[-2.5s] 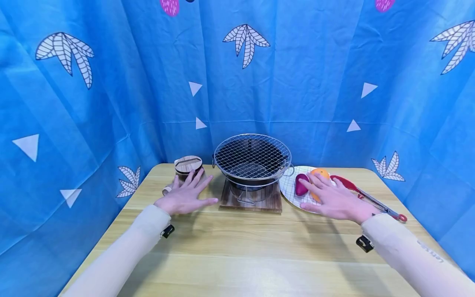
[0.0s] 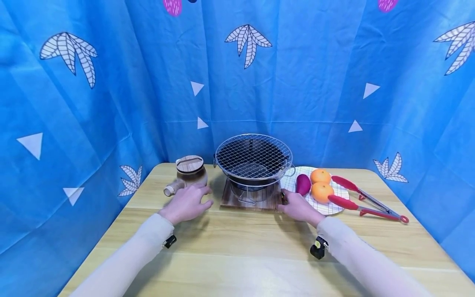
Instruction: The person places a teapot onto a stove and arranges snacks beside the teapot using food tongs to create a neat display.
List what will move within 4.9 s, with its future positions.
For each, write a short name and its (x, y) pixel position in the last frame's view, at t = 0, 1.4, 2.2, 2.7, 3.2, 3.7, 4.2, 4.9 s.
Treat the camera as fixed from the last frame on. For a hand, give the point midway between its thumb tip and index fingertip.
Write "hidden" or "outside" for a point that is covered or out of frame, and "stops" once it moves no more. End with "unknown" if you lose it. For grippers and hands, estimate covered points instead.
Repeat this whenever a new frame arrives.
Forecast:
left hand: (209, 197) (196, 183) (178, 175) (172, 175) (171, 179) (175, 185) stops

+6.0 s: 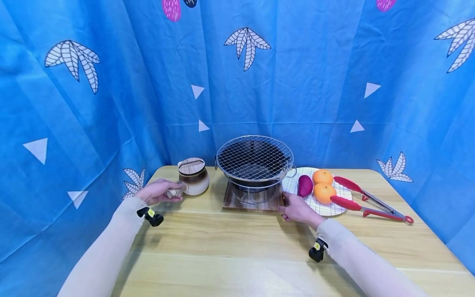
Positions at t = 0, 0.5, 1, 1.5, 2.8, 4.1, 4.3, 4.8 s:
brown and cream ceramic teapot with side handle: (194, 177) (193, 177) (193, 176) (193, 177) (189, 171) (186, 148) (188, 143) (197, 135)
left hand: (178, 189) (177, 188) (179, 188) (179, 188) (175, 182) (170, 158) (173, 153) (181, 144)

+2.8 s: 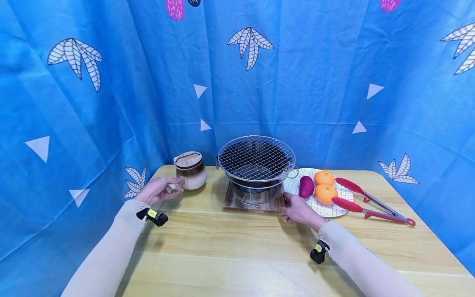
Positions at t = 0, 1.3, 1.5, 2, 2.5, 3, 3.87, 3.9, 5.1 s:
brown and cream ceramic teapot with side handle: (191, 171) (188, 147) (190, 143) (199, 135) (208, 130) (222, 128) (237, 128) (237, 128) (245, 131)
left hand: (176, 182) (172, 157) (175, 153) (183, 143) (191, 138) (205, 134) (220, 134) (220, 134) (228, 135)

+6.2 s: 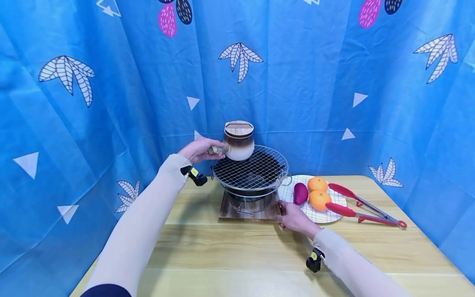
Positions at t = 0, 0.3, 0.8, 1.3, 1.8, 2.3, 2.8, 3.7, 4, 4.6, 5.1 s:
left hand: (220, 146) (221, 146) (222, 146) (218, 143) (208, 148) (200, 158) (199, 169) (204, 191) (205, 194) (213, 204) (217, 210)

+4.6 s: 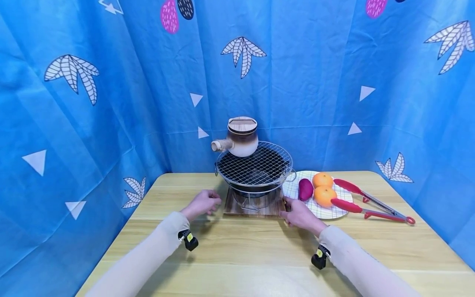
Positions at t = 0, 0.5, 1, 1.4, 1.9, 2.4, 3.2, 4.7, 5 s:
left hand: (217, 201) (221, 206) stops
right hand: (279, 205) (279, 205) (279, 205) (279, 205) (279, 204) (285, 202) (306, 195) (344, 201) (350, 203)

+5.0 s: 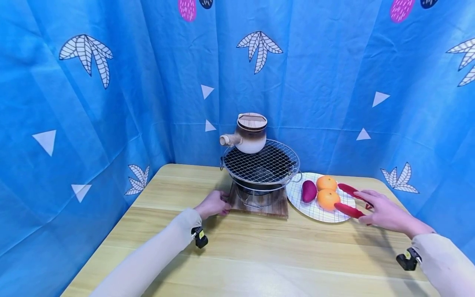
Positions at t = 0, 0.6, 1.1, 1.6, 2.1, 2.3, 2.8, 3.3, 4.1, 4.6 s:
right hand: (353, 208) (361, 211) (365, 214) (369, 218) (373, 219) (372, 219) (374, 217) (377, 215) (376, 214) (372, 215)

